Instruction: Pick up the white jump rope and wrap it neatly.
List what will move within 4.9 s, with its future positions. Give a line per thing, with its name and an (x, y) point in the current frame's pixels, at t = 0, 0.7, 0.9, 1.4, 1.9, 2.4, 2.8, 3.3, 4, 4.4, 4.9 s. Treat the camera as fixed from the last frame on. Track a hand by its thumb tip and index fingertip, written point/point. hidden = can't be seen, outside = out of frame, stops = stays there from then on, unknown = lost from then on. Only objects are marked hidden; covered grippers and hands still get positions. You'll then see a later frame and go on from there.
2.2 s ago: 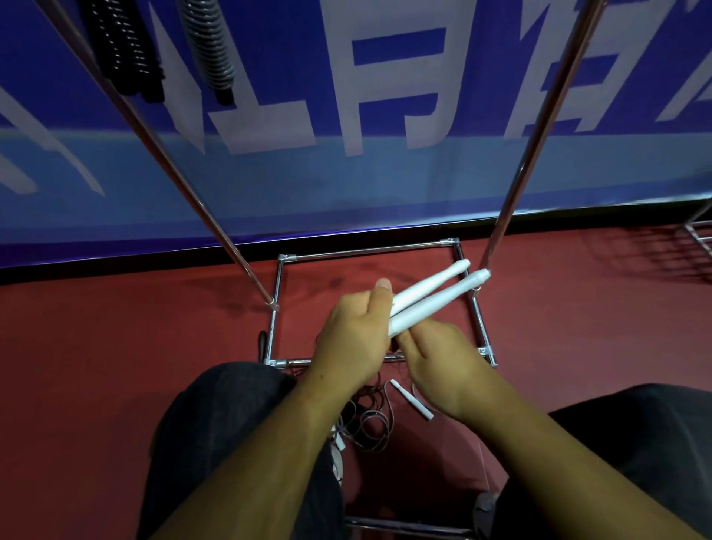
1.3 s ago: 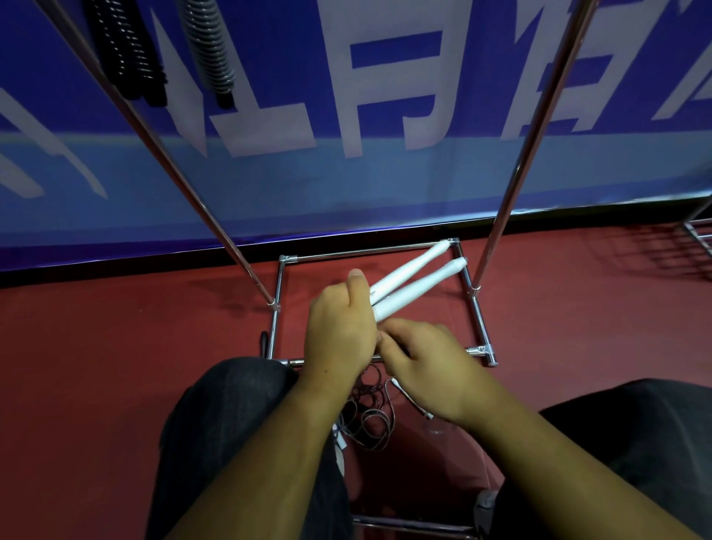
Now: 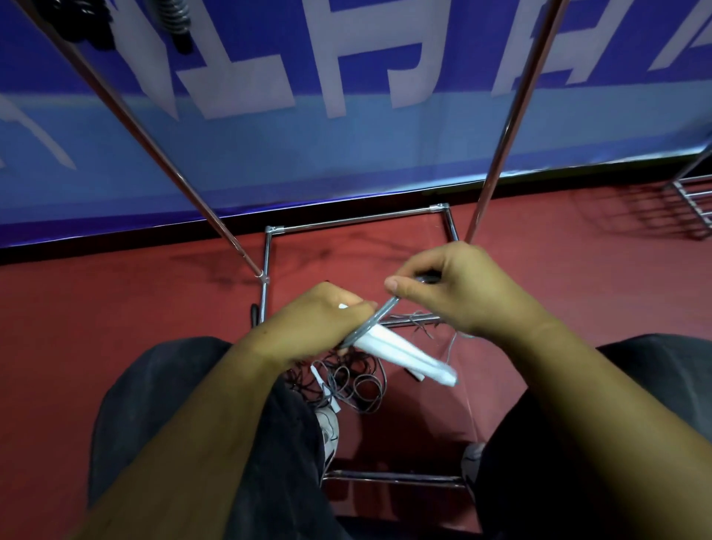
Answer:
white-handled jump rope with gray cord: (389, 345) (372, 312) (371, 351) (399, 329) (399, 334) (362, 270) (374, 275) (410, 273) (411, 276) (375, 255) (379, 252)
left hand: (376, 302)/(363, 338) (352, 295)/(352, 311) (356, 317)/(344, 350) (378, 286)/(369, 334) (380, 286)/(370, 325) (328, 246)/(344, 287) (331, 247)/(328, 294) (360, 245)/(364, 282) (357, 253)/(387, 260) (324, 234)/(334, 275) (334, 229)/(341, 263)
right hand: (385, 286)/(392, 296) (381, 297)/(370, 293) (382, 305)/(390, 315) (382, 274)/(421, 304) (368, 285)/(394, 320) (353, 303)/(343, 314) (349, 286)/(346, 335) (379, 250)/(381, 314) (371, 256)/(389, 316) (344, 282)/(347, 324) (361, 276)/(360, 322)

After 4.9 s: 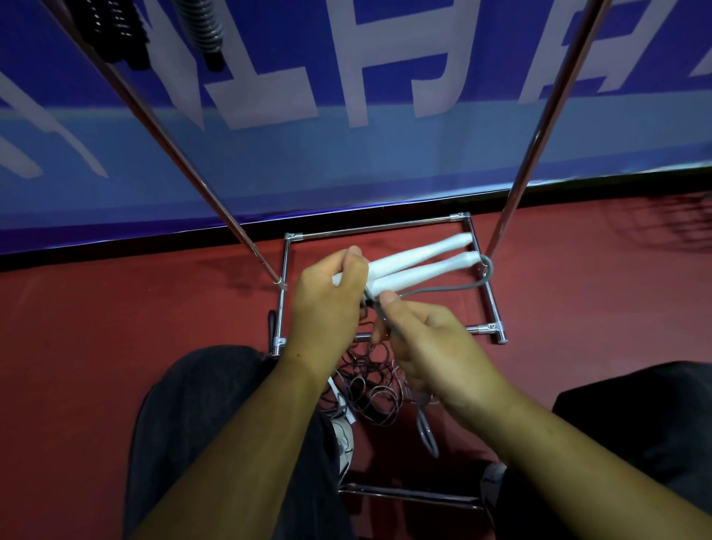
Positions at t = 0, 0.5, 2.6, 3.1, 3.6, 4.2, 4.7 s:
white-handled jump rope with gray cord: (403, 271) (414, 284) (410, 319) (379, 275) (392, 267) (406, 267) (434, 259)
left hand: (358, 246)/(363, 279) (371, 255)/(376, 285) (366, 278)/(381, 293) (332, 258)/(350, 276) (345, 256)/(363, 270) (358, 238)/(357, 266) (423, 236)/(403, 248)
right hand: (384, 294)/(382, 342) (371, 304)/(383, 358) unknown

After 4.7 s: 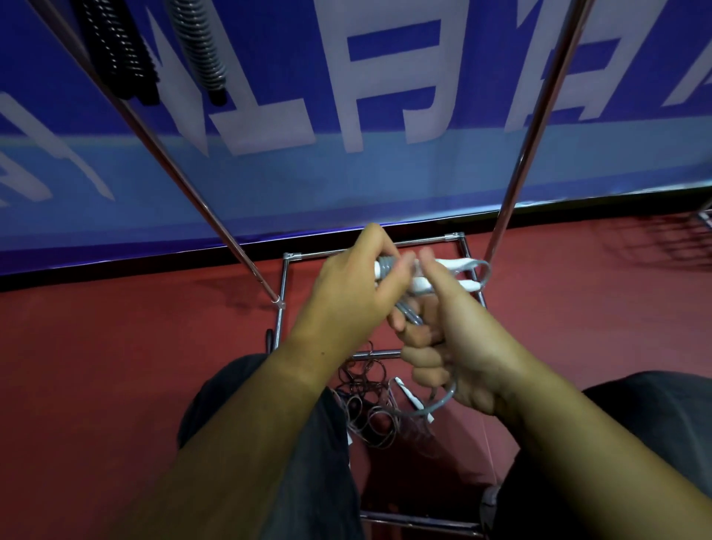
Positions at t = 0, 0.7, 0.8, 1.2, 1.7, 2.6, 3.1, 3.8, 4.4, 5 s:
white-handled jump rope with gray cord: (418, 276) (427, 288) (425, 292) (398, 290) (391, 286) (395, 294) (391, 294) (390, 282) (408, 296) (397, 284)
left hand: (408, 254)/(390, 266) (400, 298)/(408, 287) (407, 309)/(411, 286) (378, 308)/(382, 294) (375, 309)/(369, 286) (387, 316)/(382, 296) (361, 284)/(367, 292) (386, 302)/(379, 290) (390, 331)/(394, 292) (390, 317)/(386, 277)
right hand: (418, 251)/(405, 325) (401, 270)/(399, 325) (395, 276)/(390, 339) (376, 281)/(374, 353) (379, 290)/(388, 337) (376, 283)/(412, 331) (377, 281)/(370, 342) (384, 273)/(389, 342) (397, 273)/(415, 330) (385, 274)/(392, 337)

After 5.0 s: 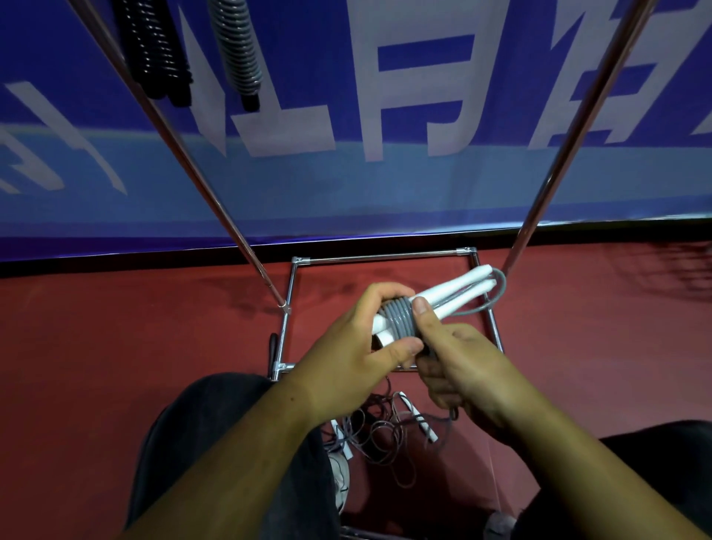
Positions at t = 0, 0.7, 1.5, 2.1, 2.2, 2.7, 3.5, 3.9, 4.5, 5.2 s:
white-handled jump rope with gray cord: (427, 308) (434, 320) (421, 316) (429, 306) (439, 300) (434, 300) (404, 290) (424, 314) (412, 305) (429, 314)
left hand: (416, 342)/(415, 299) (401, 348)/(418, 315) (351, 277)/(393, 318) (374, 265)/(426, 287) (391, 286)/(417, 277) (402, 298)/(415, 279) (401, 306)/(402, 283) (407, 337)/(422, 295) (403, 312)/(403, 294) (413, 339)/(428, 264)
right hand: (415, 297)/(421, 365) (429, 288)/(437, 362) (399, 310)/(416, 369) (425, 301)/(395, 359) (432, 289)/(405, 349) (429, 297)/(404, 352) (410, 313)/(407, 350) (421, 297)/(431, 347) (402, 310)/(411, 371) (431, 290)/(435, 365)

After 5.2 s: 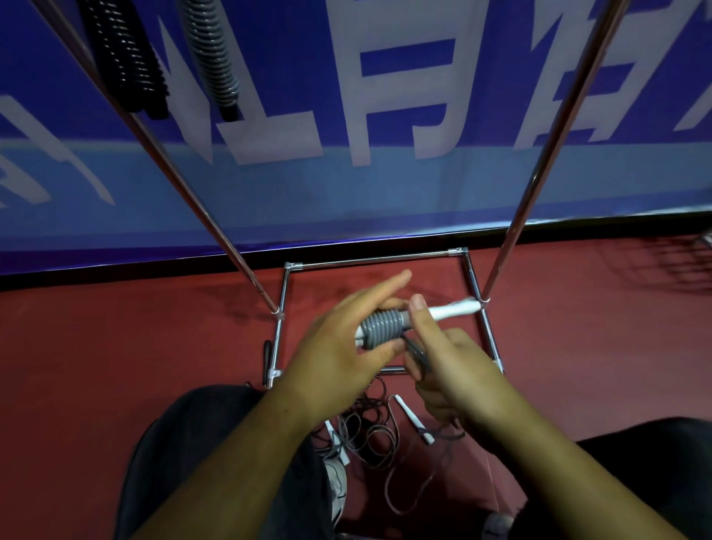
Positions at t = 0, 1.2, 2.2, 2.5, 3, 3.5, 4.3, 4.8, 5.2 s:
white-handled jump rope with gray cord: (413, 320) (390, 303) (398, 315) (392, 306) (398, 312) (402, 317) (398, 314) (385, 302) (409, 322)
left hand: (399, 345)/(410, 270) (394, 322)/(381, 291) (393, 313)/(402, 302) (386, 310)/(393, 292) (396, 332)/(399, 296) (370, 284)/(401, 287) (378, 297)/(397, 291) (382, 307)/(385, 289) (402, 342)/(409, 304)
right hand: (413, 297)/(420, 371) (400, 326)/(396, 368) (389, 316)/(389, 373) (391, 317)/(391, 366) (400, 307)/(400, 367) (400, 303)/(397, 363) (390, 316)/(417, 365) (393, 317)/(391, 366) (411, 297)/(412, 364)

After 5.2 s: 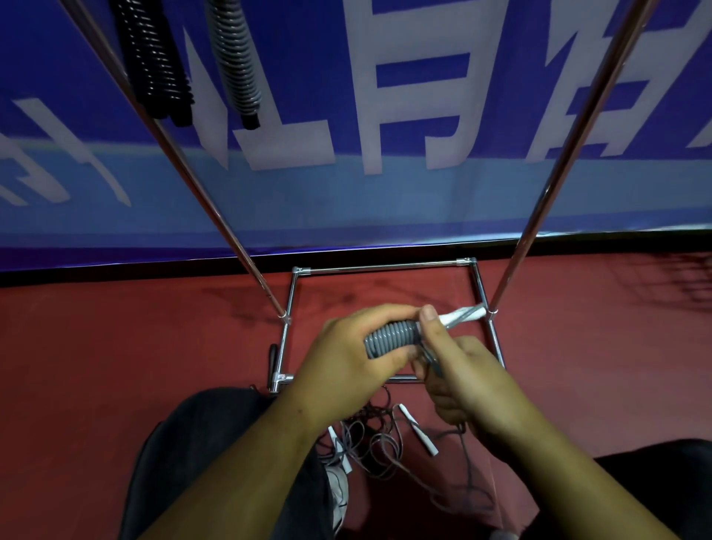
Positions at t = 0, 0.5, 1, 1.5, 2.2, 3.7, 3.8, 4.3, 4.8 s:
white-handled jump rope with gray cord: (419, 331) (398, 326) (396, 323) (407, 318) (395, 335) (413, 332) (411, 327) (397, 317) (388, 310)
left hand: (412, 350)/(421, 313) (352, 278)/(406, 309) (382, 301)/(391, 311) (401, 344)/(411, 305) (368, 287)/(405, 294) (409, 349)/(415, 323) (401, 334)/(411, 313) (395, 318)/(402, 308) (386, 305)/(394, 300)
right hand: (423, 306)/(422, 373) (396, 319)/(406, 382) (402, 331)/(401, 392) (420, 302)/(420, 370) (397, 332)/(412, 382) (404, 315)/(440, 365) (405, 315)/(443, 363) (403, 328)/(397, 351) (411, 332)/(404, 349)

